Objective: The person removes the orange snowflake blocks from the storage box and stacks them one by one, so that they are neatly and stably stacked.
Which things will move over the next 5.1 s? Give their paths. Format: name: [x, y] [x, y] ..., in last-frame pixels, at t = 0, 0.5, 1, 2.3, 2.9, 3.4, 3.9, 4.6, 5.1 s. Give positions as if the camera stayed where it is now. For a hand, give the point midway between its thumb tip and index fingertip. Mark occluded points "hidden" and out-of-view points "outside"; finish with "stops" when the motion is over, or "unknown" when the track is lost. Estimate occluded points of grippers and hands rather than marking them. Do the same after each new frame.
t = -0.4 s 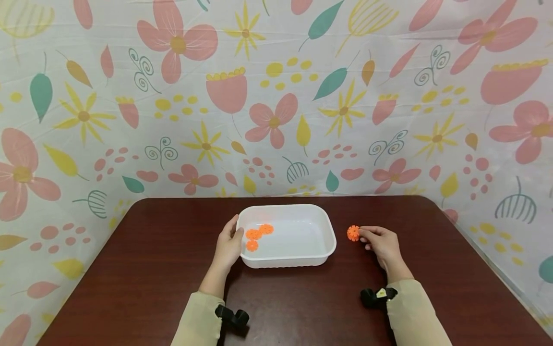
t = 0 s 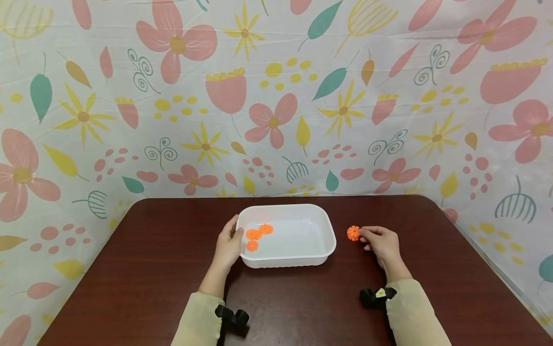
right hand: [370, 229] [371, 229] [369, 221] [325, 207] [297, 214] [276, 220] [264, 231] [261, 245] [263, 248]

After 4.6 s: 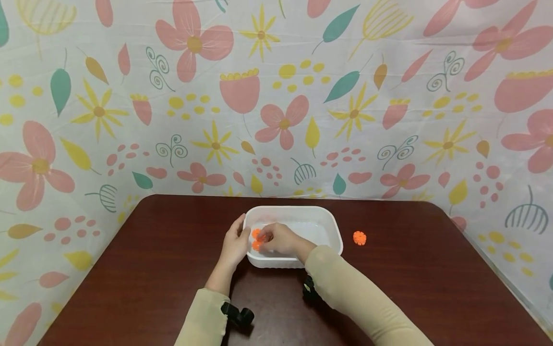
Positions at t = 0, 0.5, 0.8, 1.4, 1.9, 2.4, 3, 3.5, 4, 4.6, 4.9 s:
orange snowflake block: [257, 246] [260, 247] [262, 246] [265, 244] [269, 236] [281, 231] [292, 226] [302, 222] [311, 219] [324, 217] [332, 218]
right hand: [268, 245] [269, 248] [273, 247] [276, 241] [279, 235] [291, 228] [302, 224] [312, 220] [321, 217] [335, 214] [342, 215]

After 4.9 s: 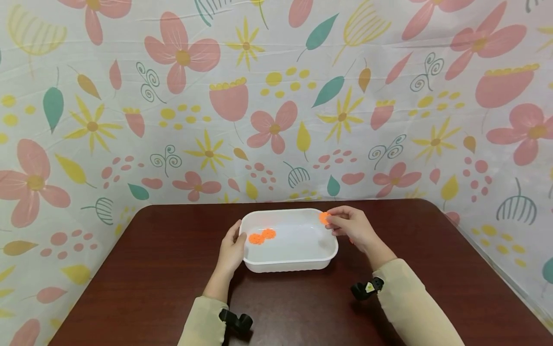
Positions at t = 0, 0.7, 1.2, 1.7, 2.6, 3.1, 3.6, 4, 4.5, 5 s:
orange snowflake block: [326, 219] [337, 224] [344, 225] [353, 226] [356, 232] stops
right hand: [336, 215] [350, 220] [356, 223] [365, 225] [370, 230] [371, 231] [372, 231] [372, 231] [367, 222] [352, 214]

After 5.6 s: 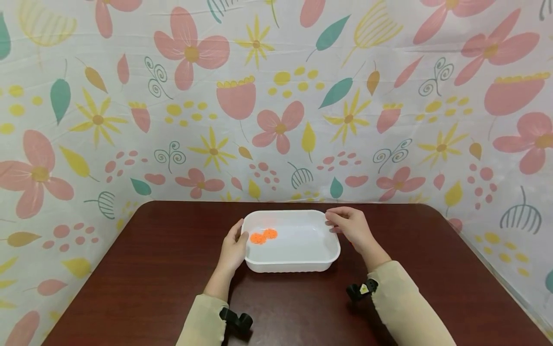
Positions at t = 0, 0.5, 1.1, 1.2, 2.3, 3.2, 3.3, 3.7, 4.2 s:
orange snowflake block: hidden hidden hidden hidden [265, 235] [267, 237] [267, 238] [269, 240] [269, 245]
right hand: [336, 212] [315, 212] [293, 214] [289, 215] [280, 228] [277, 239] [277, 241] [278, 241] [281, 239]

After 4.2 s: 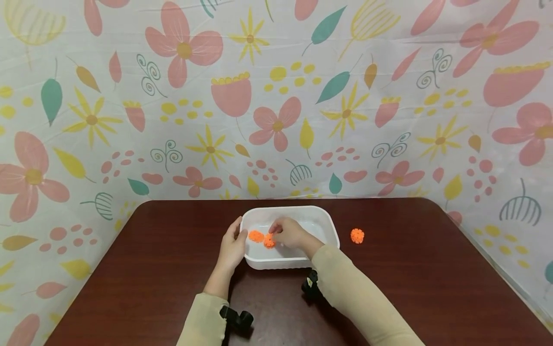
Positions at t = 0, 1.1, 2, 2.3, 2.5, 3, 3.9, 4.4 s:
orange snowflake block: [270, 237] [287, 228] [299, 222] [303, 218] [306, 217] [318, 214] [336, 217] [348, 221]
right hand: [280, 237] [298, 226] [309, 220] [314, 218] [317, 215] [328, 212] [348, 216] [360, 220]

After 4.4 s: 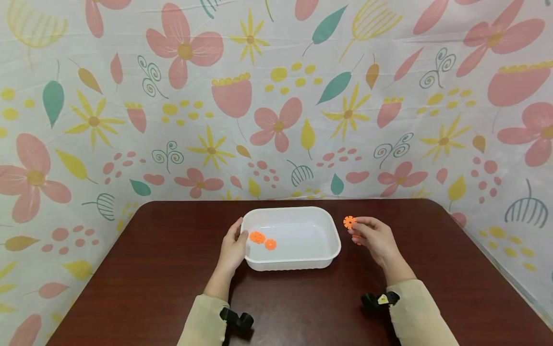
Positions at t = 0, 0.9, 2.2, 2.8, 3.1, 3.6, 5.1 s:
orange snowflake block: [350, 222] [364, 228] [359, 234] stops
right hand: [362, 222] [377, 228] [377, 232] [375, 231] [379, 229] [373, 222] [322, 212]

